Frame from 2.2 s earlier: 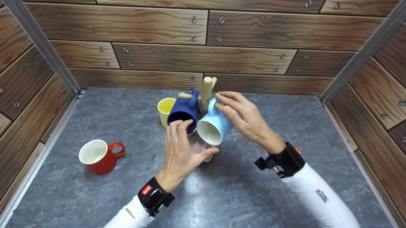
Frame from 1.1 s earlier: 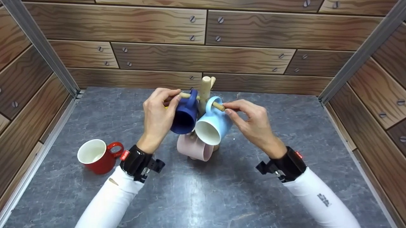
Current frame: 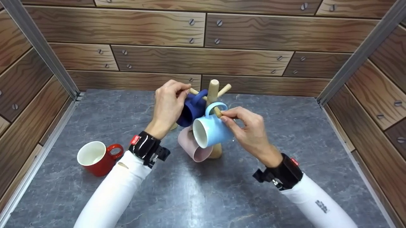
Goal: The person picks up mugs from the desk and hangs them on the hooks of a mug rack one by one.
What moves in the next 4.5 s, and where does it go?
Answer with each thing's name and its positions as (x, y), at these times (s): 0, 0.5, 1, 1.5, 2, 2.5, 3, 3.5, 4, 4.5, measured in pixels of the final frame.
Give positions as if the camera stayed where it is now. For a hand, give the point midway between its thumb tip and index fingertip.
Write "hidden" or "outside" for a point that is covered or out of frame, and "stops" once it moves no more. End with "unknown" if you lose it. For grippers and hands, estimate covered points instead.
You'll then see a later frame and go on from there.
pale pink mug: (194, 146) (196, 143) (197, 147) (197, 147) (197, 147) (195, 146) (191, 141) (190, 135) (190, 130) (193, 128)
left hand: (197, 92) (202, 88) (204, 93) (225, 120) (226, 118) (220, 117) (212, 114) (206, 107) (204, 100) (204, 95)
right hand: (227, 120) (224, 120) (242, 107) (242, 94) (238, 91) (240, 95) (243, 101) (242, 105) (240, 109) (237, 109)

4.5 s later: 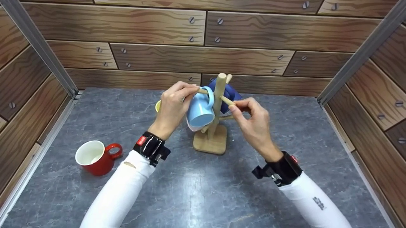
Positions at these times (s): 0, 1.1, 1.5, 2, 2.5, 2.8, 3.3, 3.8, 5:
red mug: (96, 158) (96, 158) (96, 158) (96, 158) (96, 158) (106, 158) (107, 158) (114, 155) (173, 153)
left hand: (204, 94) (179, 105) (151, 120) (125, 137) (117, 143) (117, 147) (115, 150) (120, 147) (179, 145)
right hand: (237, 109) (251, 112) (256, 113) (256, 117) (256, 118) (255, 118) (255, 120) (254, 120) (235, 135)

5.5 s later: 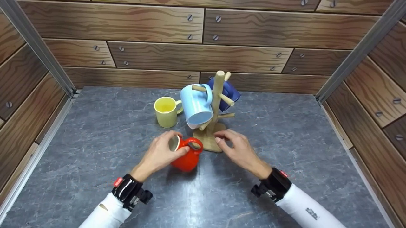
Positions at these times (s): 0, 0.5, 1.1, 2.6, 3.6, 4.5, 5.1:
red mug: (185, 155) (193, 150) (196, 144) (201, 137) stops
left hand: (192, 145) (199, 142) (199, 134) (201, 130) (199, 132) (175, 125) (172, 111)
right hand: (221, 140) (215, 141) (216, 136) (218, 130) (219, 131) (230, 131) (239, 132)

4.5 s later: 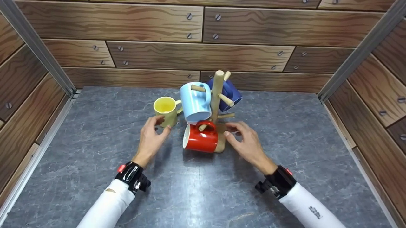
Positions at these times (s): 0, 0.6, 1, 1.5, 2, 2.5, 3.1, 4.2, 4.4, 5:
yellow mug: (166, 111) (166, 111) (166, 111) (166, 111) (169, 111) (168, 111) (167, 111) (157, 107) (155, 106) (161, 114)
left hand: (174, 125) (172, 111) (176, 107) (174, 106) (174, 107) (174, 108) (174, 109) (161, 104) (159, 103) (162, 109)
right hand: (231, 131) (239, 132) stops

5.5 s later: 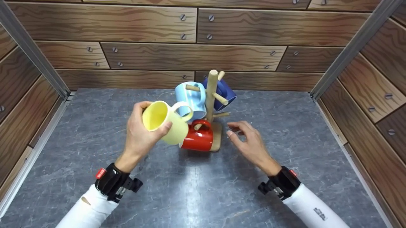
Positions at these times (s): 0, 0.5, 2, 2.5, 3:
yellow mug: (166, 123) (187, 131) (209, 124) (212, 121) (213, 121)
left hand: (169, 118) (190, 126) (210, 118) (215, 115) (215, 114)
right hand: (233, 131) (225, 131) (236, 116) (238, 112) (237, 110)

